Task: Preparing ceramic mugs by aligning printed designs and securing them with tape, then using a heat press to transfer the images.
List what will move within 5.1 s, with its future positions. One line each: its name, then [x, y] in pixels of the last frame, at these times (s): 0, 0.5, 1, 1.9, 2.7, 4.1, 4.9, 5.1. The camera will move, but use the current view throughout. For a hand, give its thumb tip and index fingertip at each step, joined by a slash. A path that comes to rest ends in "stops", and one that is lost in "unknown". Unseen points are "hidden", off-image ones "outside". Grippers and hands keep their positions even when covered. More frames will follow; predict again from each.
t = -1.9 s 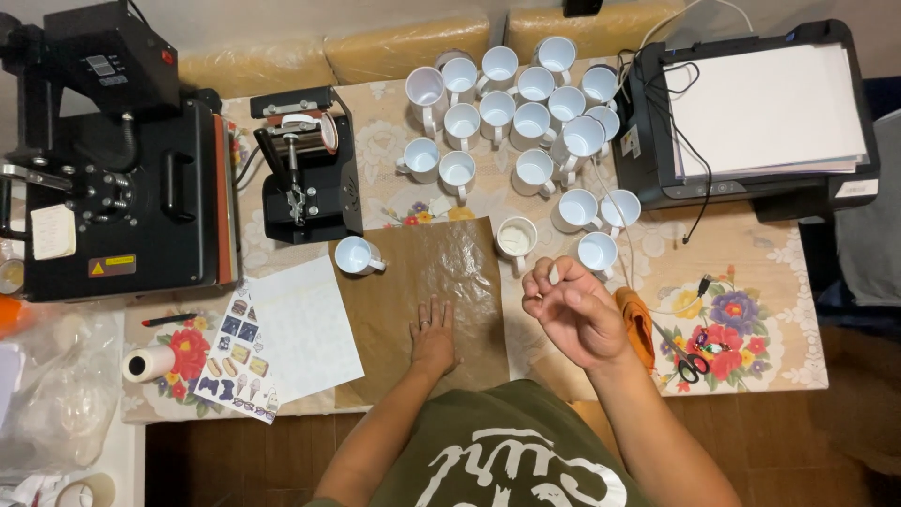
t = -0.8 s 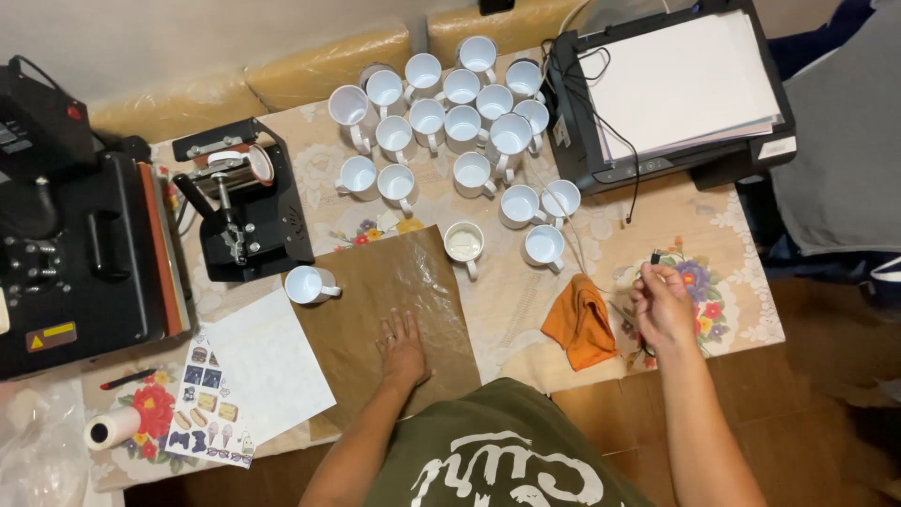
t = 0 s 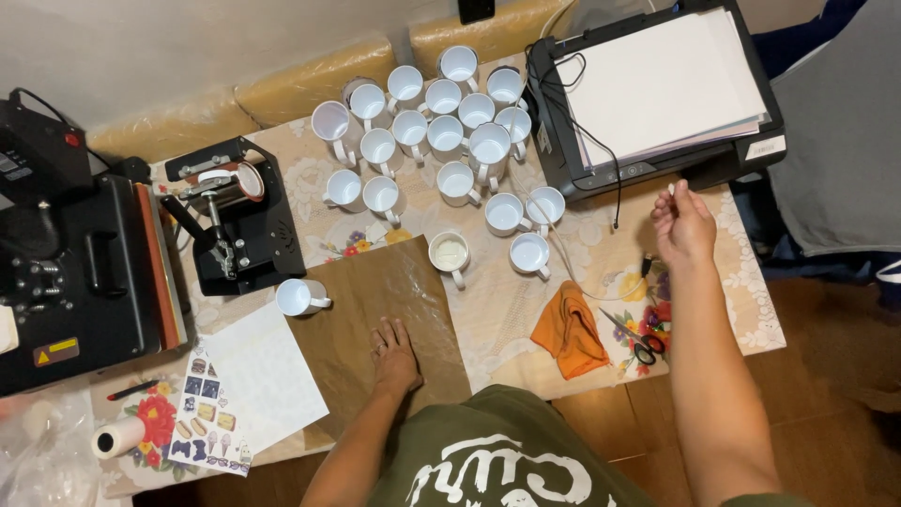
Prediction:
small white tape strip: [672, 189] [644, 165] [648, 162] [633, 159] [633, 166] [460, 293] [331, 378] [331, 378]
left hand: [423, 385]/[397, 323] [421, 386]/[398, 323] [422, 386]/[399, 323] [419, 386]/[400, 323] [419, 385]/[400, 323] [389, 376]/[375, 364] [255, 391]/[225, 403] [255, 388]/[230, 403]
right hand: [684, 180]/[678, 191] [642, 156]/[650, 158] [650, 162]/[654, 164] [633, 156]/[639, 148] [641, 168]/[643, 155] [465, 297]/[465, 287] [321, 393]/[338, 371] [313, 390]/[335, 374]

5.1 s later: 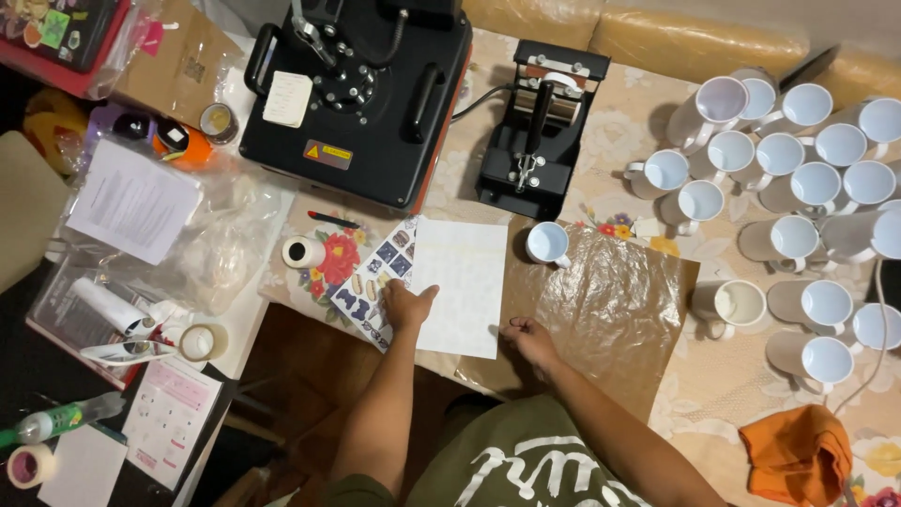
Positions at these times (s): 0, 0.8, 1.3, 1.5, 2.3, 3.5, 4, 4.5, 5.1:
white transfer paper sheet: [459, 287] [458, 287] [457, 286] [455, 287] [493, 291] [647, 343] [605, 342] [606, 334] [610, 326]
small white tape strip: [512, 327] [493, 323] hidden hidden hidden hidden hidden hidden hidden
left hand: [435, 288]/[402, 284] [432, 287]/[410, 287] [430, 289]/[407, 283] [430, 288]/[407, 283] [443, 291]/[445, 283] [620, 359]/[613, 373] [579, 342]/[570, 338] [580, 334]/[570, 331] [581, 325]/[571, 320]
right hand: [497, 328]/[510, 324] [489, 317]/[497, 323] [481, 312]/[495, 316] [476, 314]/[486, 319] [538, 324]/[535, 311] [698, 357]/[703, 336] [736, 301]/[736, 290] [722, 302]/[716, 289] [714, 300]/[715, 295]

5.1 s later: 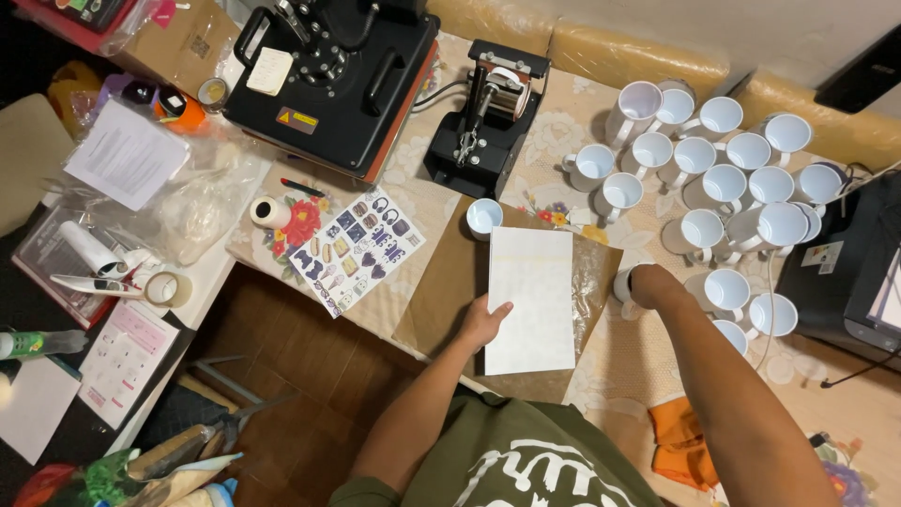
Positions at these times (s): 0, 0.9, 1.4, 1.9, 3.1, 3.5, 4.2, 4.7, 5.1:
small white tape strip: hidden hidden hidden hidden [575, 299] [591, 309] [598, 336] [589, 327] [592, 330]
left hand: [508, 300]/[503, 299] [514, 296]/[506, 293] [512, 311]/[492, 298] [501, 327]/[488, 309] [563, 307]/[563, 284] [581, 319]/[587, 302] [585, 342]/[578, 310] [583, 331]/[574, 301] [588, 332]/[578, 316]
right hand: [637, 293]/[641, 289] [643, 286]/[638, 281] [641, 295]/[646, 294] [646, 285]/[652, 285] [589, 293]/[599, 286] [611, 309]/[622, 297] [613, 342]/[603, 333] [593, 336]/[599, 321] [600, 334]/[599, 325]

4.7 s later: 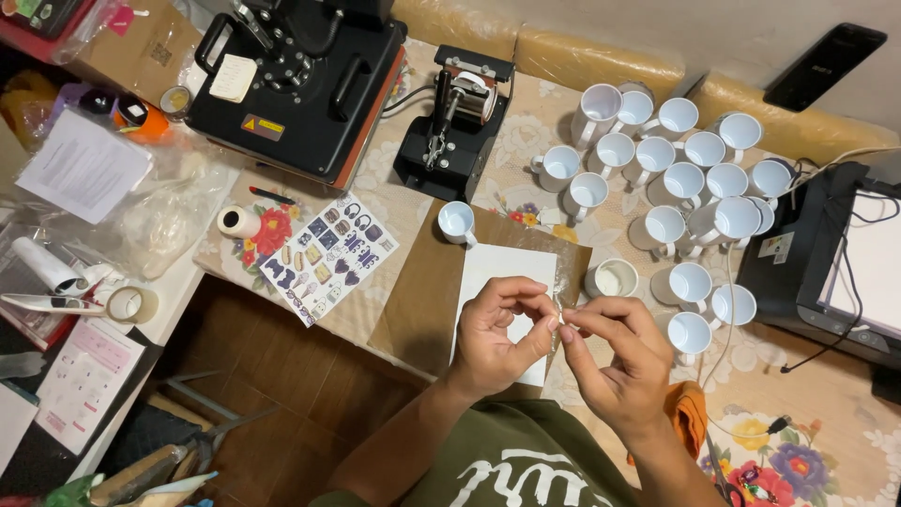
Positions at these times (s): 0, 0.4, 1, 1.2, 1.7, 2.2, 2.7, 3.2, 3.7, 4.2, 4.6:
small white tape strip: [560, 318] [564, 321] [647, 337] [634, 361] [624, 371] [702, 370] [740, 337] [726, 328] [706, 328] [699, 334] [622, 330]
left hand: [555, 322]/[544, 293] [559, 323]/[548, 307] [531, 320]/[526, 303] [540, 330]/[536, 312] [590, 348]/[597, 322] [567, 339]/[572, 317] [552, 345]/[559, 327] [545, 351]/[551, 338] [544, 351]/[549, 340] [543, 351]/[546, 340] [529, 339]/[528, 329]
right hand: [565, 327]/[570, 311] [572, 325]/[571, 316] [668, 337]/[659, 324] [642, 359]/[603, 343] [646, 378]/[604, 366] [746, 378]/[717, 362] [768, 348]/[732, 335] [766, 334]/[732, 325] [736, 321]/[706, 320] [729, 323]/[703, 323] [637, 328]/[620, 328]

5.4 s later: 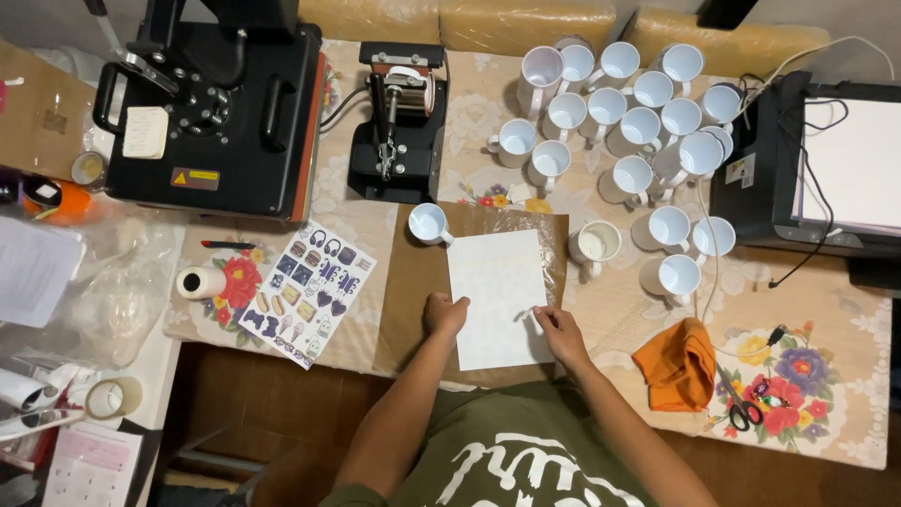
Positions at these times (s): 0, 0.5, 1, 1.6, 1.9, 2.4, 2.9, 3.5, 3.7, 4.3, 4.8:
white transfer paper sheet: [500, 299] [501, 302] [505, 305] [469, 255] [462, 234] [468, 248] [449, 241] [467, 248] [470, 247] stops
small white tape strip: [531, 313] [531, 317] [547, 307] [581, 293] [607, 316] [619, 341] [614, 285] [601, 271] stops
left hand: [470, 302]/[448, 298] [470, 297]/[456, 297] [482, 296]/[474, 288] [433, 266]/[432, 262] [422, 262]/[421, 254] [457, 307]/[446, 277] [455, 306]/[428, 260] [480, 312]/[450, 271] [483, 309]/[453, 269] [487, 302]/[460, 266] [487, 301]/[462, 266]
right hand: [532, 303]/[537, 310] [534, 309]/[537, 316] [558, 302]/[551, 306] [617, 282]/[574, 282] [626, 312]/[564, 282] [643, 350]/[579, 283] [640, 283]/[620, 272] [618, 268]/[618, 269] [618, 269]/[618, 270] [621, 269]/[618, 273] [616, 277]/[625, 267]

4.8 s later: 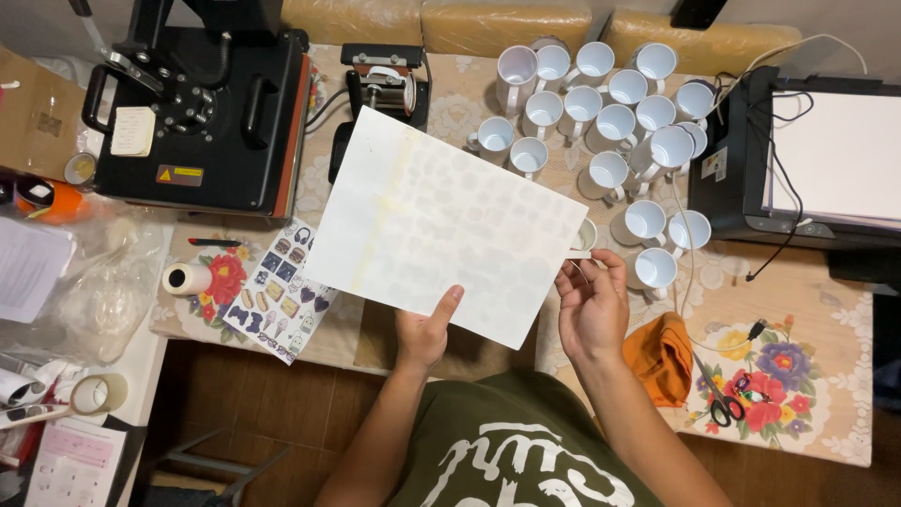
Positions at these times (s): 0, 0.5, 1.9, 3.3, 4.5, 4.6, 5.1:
white transfer paper sheet: [443, 228] [447, 226] [353, 261] [388, 233] [391, 243] stops
small white tape strip: [579, 255] [579, 254] [504, 244] [512, 271] [527, 261] [525, 257] [527, 250]
left hand: [458, 288]/[434, 254] [460, 291]/[437, 256] [388, 313]/[348, 293] [416, 286]/[371, 254] [416, 297]/[380, 266] stops
right hand: [589, 266]/[598, 256] [584, 261]/[596, 254] [512, 256]/[503, 249] [525, 256]/[523, 254] [529, 262]/[533, 252] [526, 261]/[532, 250] [528, 256]/[538, 242]

